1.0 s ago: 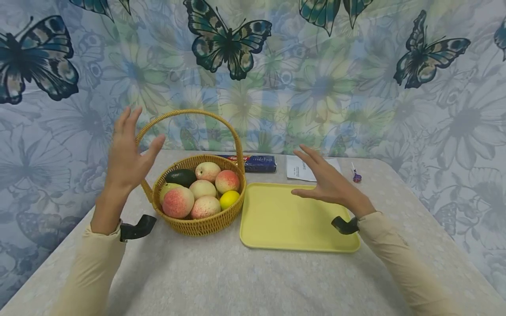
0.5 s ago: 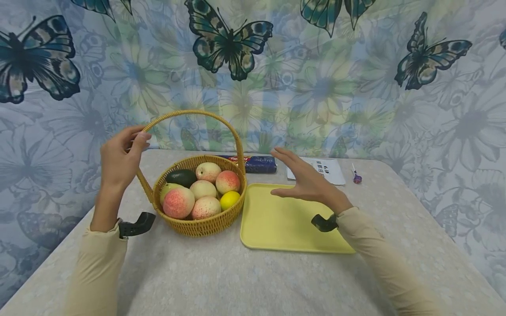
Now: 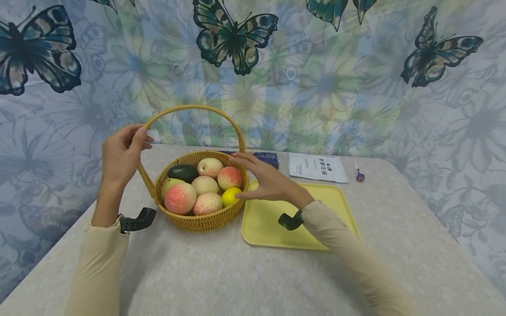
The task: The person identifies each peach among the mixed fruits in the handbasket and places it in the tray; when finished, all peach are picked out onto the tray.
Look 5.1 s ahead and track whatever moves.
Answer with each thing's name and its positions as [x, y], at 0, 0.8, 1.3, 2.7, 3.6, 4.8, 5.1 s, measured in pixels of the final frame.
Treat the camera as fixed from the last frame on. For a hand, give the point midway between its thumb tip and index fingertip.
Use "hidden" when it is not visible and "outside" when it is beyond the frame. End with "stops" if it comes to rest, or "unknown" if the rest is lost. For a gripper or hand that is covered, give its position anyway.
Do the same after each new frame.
pink and cream peach: [180, 198] [180, 198] [180, 200] [217, 182] [250, 185] [269, 184] [268, 185]
right hand: [225, 178] [174, 194] [168, 199] [207, 177] [241, 177] [262, 177] [261, 178]

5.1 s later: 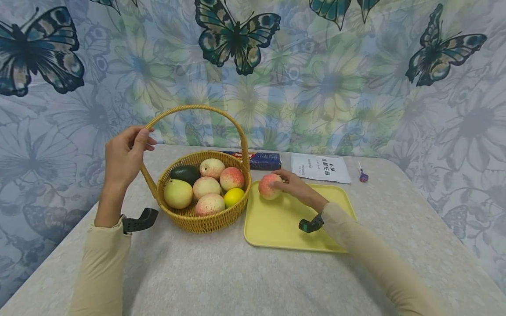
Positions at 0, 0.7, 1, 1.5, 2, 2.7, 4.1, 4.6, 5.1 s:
pink and cream peach: [210, 205] [210, 205] [210, 205] [210, 205] [210, 205] [210, 205] [206, 205] [204, 201] [215, 188]
right hand: [264, 179] [263, 177] [264, 177] [258, 168] [240, 162] [208, 188] [195, 204] [197, 197] [209, 181]

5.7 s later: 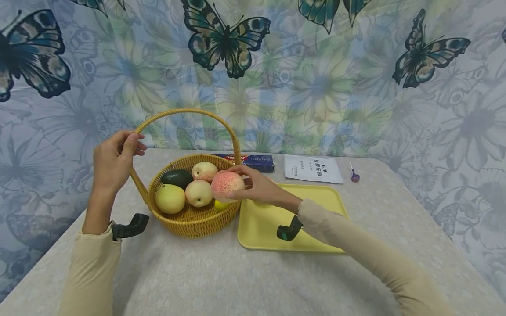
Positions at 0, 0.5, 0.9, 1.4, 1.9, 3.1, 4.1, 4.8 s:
pink and cream peach: [227, 186] [247, 178] [265, 175] [276, 175] [286, 178] [292, 192] stops
right hand: [221, 182] [241, 173] [258, 170] [270, 170] [279, 173] [285, 185] [280, 176] [224, 171]

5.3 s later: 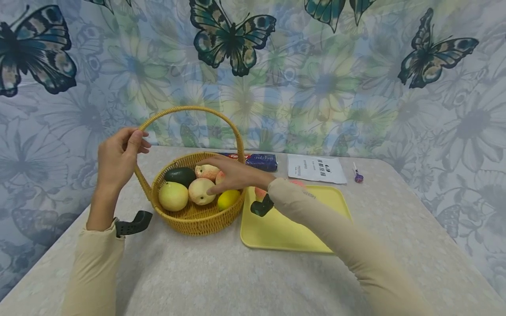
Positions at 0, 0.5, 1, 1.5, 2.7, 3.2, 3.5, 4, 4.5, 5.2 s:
pink and cream peach: [202, 191] [202, 191] [202, 193] [203, 198] [203, 194] [205, 191] [210, 186] [220, 183] [230, 178] [245, 180]
right hand: [196, 178] [188, 178] [186, 182] [187, 188] [191, 187] [194, 185] [201, 179] [213, 177] [224, 171] [237, 174]

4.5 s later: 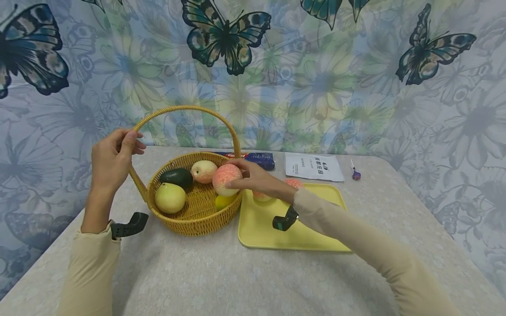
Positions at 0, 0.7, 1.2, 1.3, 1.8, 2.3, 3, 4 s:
pink and cream peach: [227, 180] [241, 182] [256, 185] [258, 185] [283, 179] [304, 176] [321, 181] [325, 191]
right hand: [220, 173] [234, 176] [249, 179] [252, 181] [275, 175] [298, 171] [316, 176] [319, 187]

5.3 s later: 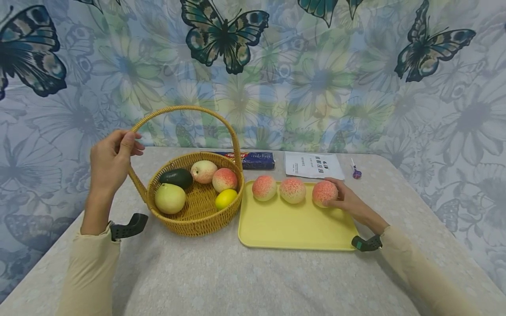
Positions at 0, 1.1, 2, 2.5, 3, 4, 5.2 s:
right hand: [317, 189] [308, 165] [227, 168] [208, 167] [202, 167] [213, 181] [208, 176]

